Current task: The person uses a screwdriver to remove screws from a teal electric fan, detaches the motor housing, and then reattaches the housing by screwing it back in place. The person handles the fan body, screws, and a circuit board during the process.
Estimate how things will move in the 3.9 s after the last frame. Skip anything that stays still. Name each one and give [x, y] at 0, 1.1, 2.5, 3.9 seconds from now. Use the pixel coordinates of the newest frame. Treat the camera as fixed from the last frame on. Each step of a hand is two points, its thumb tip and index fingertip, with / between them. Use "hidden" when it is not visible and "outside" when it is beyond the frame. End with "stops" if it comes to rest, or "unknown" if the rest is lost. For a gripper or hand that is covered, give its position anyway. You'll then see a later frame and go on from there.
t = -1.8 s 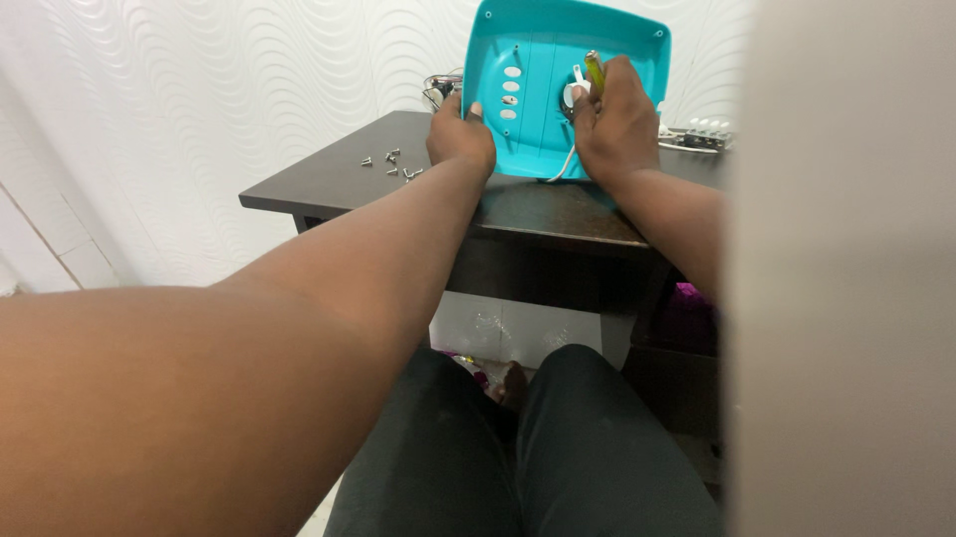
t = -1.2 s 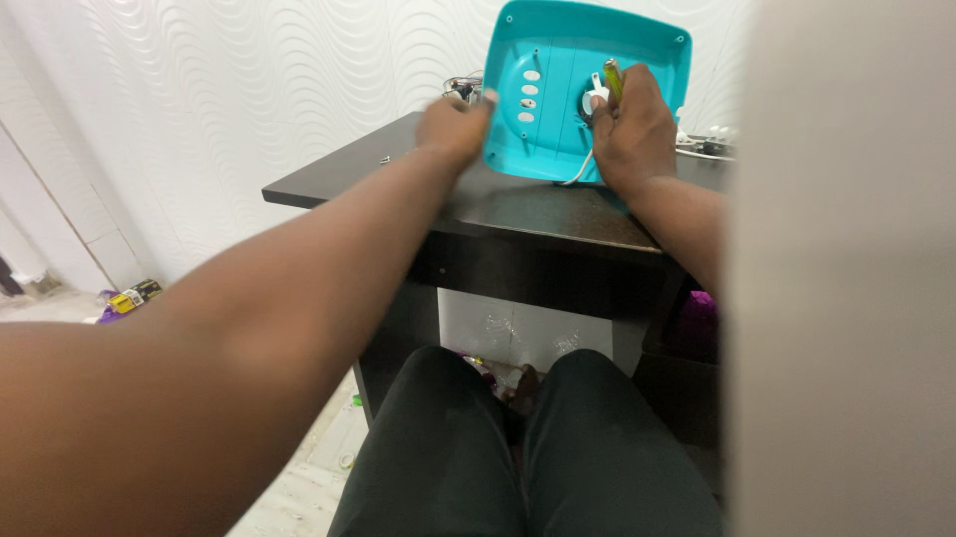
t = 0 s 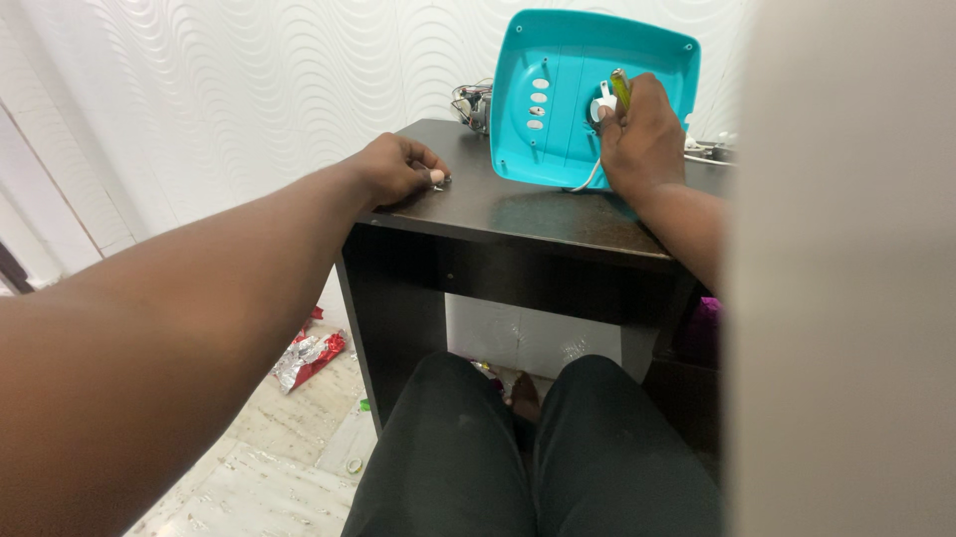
small metal screw: [445, 179] hidden [599, 96] [603, 92]
left hand: [442, 177]/[441, 177] [509, 102]/[510, 94] [598, 100]/[590, 99] [594, 99]/[578, 92]
right hand: [605, 110]/[626, 99] [598, 116]/[625, 102] [594, 120]/[628, 96] [593, 127]/[626, 99]

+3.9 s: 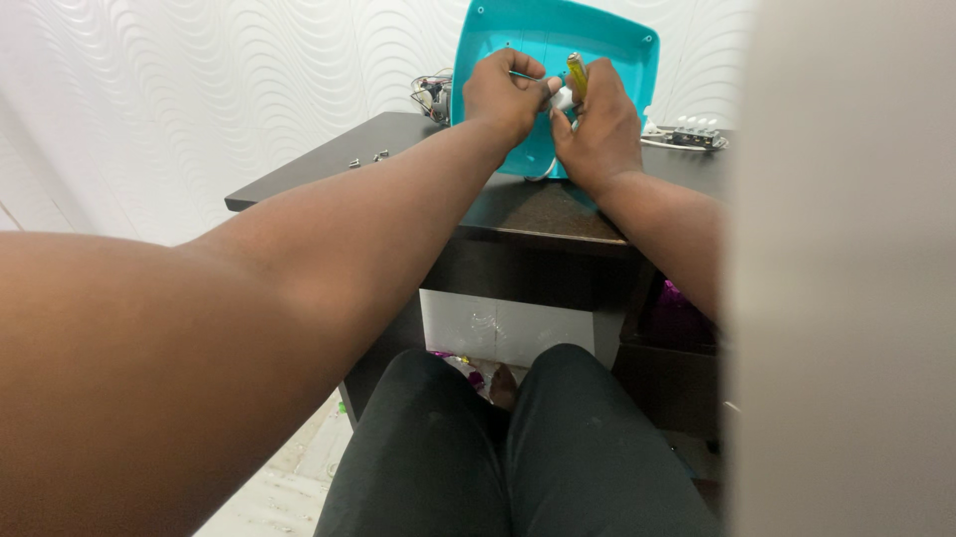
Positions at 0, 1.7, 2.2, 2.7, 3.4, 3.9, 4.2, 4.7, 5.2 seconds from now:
yellow screwdriver: [577, 75] [596, 60] [594, 61] [586, 61] [582, 65] stops

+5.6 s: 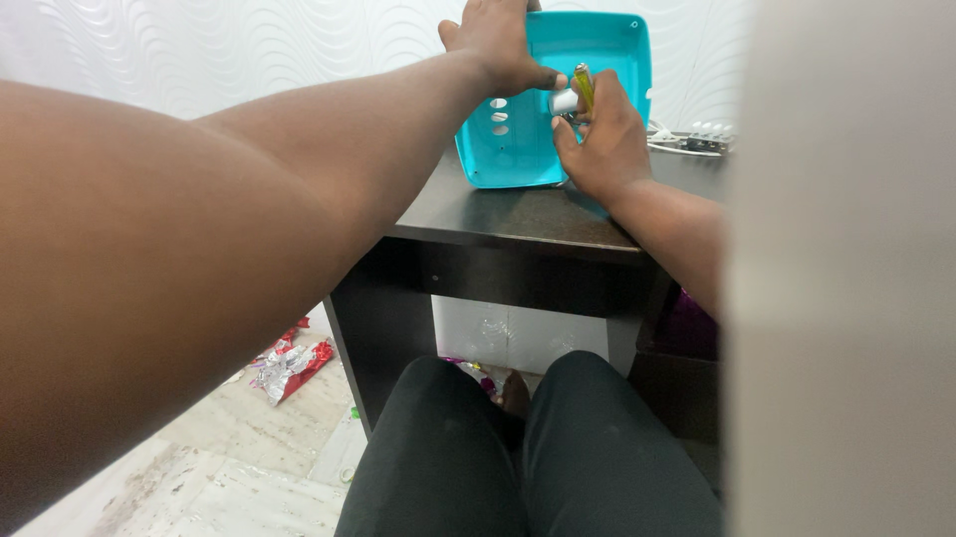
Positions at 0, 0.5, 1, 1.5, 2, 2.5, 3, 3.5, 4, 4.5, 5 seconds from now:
yellow screwdriver: [584, 87] [582, 88] [584, 86] [625, 73] [601, 86] [585, 85] [582, 73] [587, 61] [581, 58] [585, 69] [595, 58]
left hand: [557, 85]/[530, 11] [558, 89]/[532, 13] [556, 92]/[532, 11] [553, 96]/[529, 17] [554, 96]/[530, 18] [556, 106]/[528, 19] [555, 110]/[526, 21] [537, 122]/[530, 18] [542, 121]/[527, 18] stops
right hand: [556, 121]/[585, 92] [558, 123]/[584, 92] [565, 111]/[588, 93] [594, 77]/[614, 89] [585, 92]/[595, 72] [567, 94]/[584, 79] [556, 73]/[582, 54] [568, 69]/[595, 56] [565, 57]/[601, 57] [558, 70]/[581, 50] [572, 58]/[615, 68]

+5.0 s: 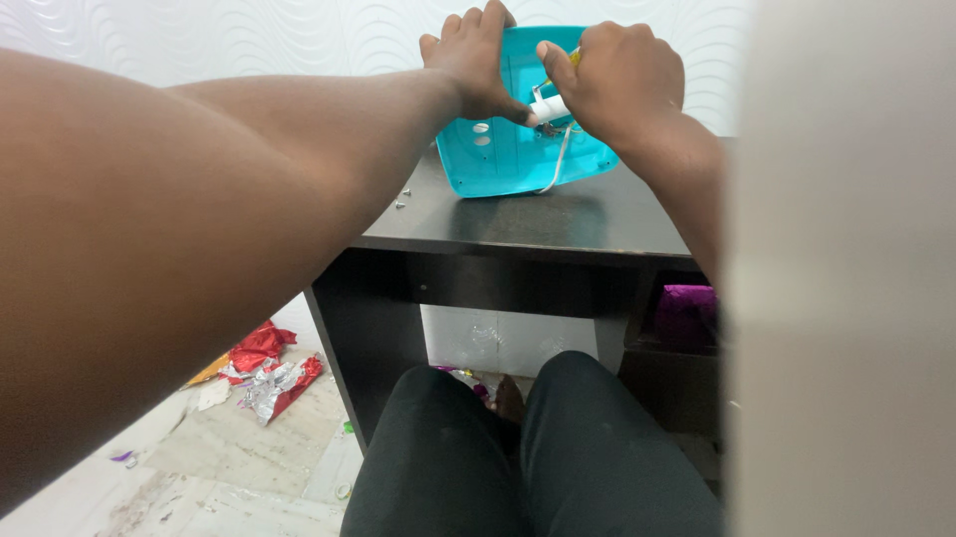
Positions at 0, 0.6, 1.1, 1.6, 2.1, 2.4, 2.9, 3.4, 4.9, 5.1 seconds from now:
yellow screwdriver: [572, 61] [568, 61] [568, 57] [567, 67] [556, 68] [563, 64] [552, 77] hidden [552, 79] [552, 75]
right hand: [549, 62]/[593, 71] [550, 49]/[592, 76] [548, 49]/[569, 65] [548, 69]/[586, 73] [540, 67]/[578, 87] [542, 64]/[572, 64] [551, 83]/[569, 61] [544, 63]/[585, 69] [551, 83]/[563, 66] [555, 83]/[562, 74]

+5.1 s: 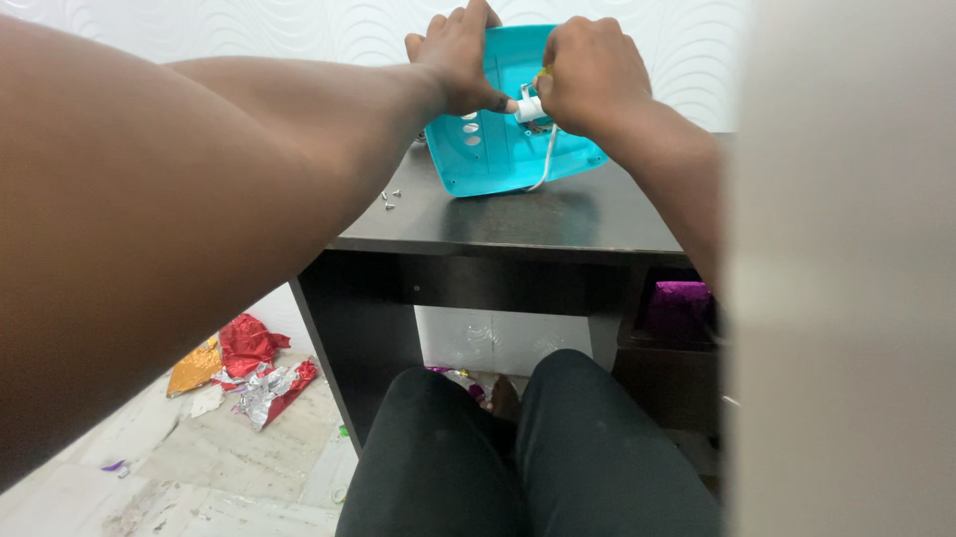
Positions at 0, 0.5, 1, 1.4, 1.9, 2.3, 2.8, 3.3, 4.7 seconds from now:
teal fan body: [518, 110] [521, 110] [527, 106] [543, 104] [543, 104] [545, 100] [534, 103] [523, 103] [527, 110]
yellow screwdriver: [544, 73] [561, 99] [543, 142] [536, 149] [533, 157] [531, 156] [583, 124] [650, 106] [679, 99]
white cylindrical capacitor: [530, 109] [551, 113] stops
small metal screw: [524, 87] [543, 91] stops
left hand: [511, 113]/[492, 24] [503, 113]/[497, 26] [487, 52]/outside [378, 109]/[381, 105] [406, 126]/[394, 134] [468, 155]/[443, 159] [461, 164]/[443, 163] [454, 165]/[432, 162] [455, 162]/[432, 160]
right hand: [547, 82]/[554, 72] [548, 101]/[563, 89] [536, 148]/[547, 142] [535, 164]/[548, 157] [538, 178]/[549, 160] [541, 172]/[549, 167] [573, 145]/[578, 156] [627, 124]/[631, 141] [667, 138]/[676, 147]

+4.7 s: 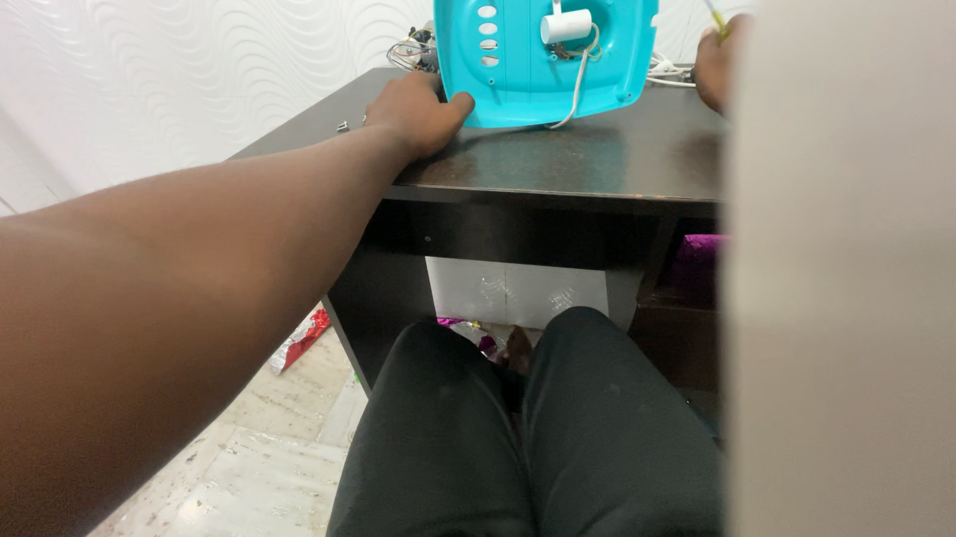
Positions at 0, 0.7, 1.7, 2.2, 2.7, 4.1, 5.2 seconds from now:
teal fan body: [544, 42] [549, 51] [568, 43] [566, 44] [561, 47] [567, 42] [565, 39]
yellow screwdriver: [719, 22] hidden hidden hidden hidden [566, 0] [548, 5]
black push-button switch assembly: hidden hidden hidden hidden [587, 9] [511, 40] [506, 32]
left hand: [464, 104]/[440, 103] [468, 103]/[439, 99] [473, 81]/[437, 19] [475, 82]/[461, 21] [481, 81]/[462, 16] [484, 78]/[466, 29] [490, 89]/[449, 6]
right hand: [702, 70]/[712, 80] [691, 54]/[701, 62] unknown

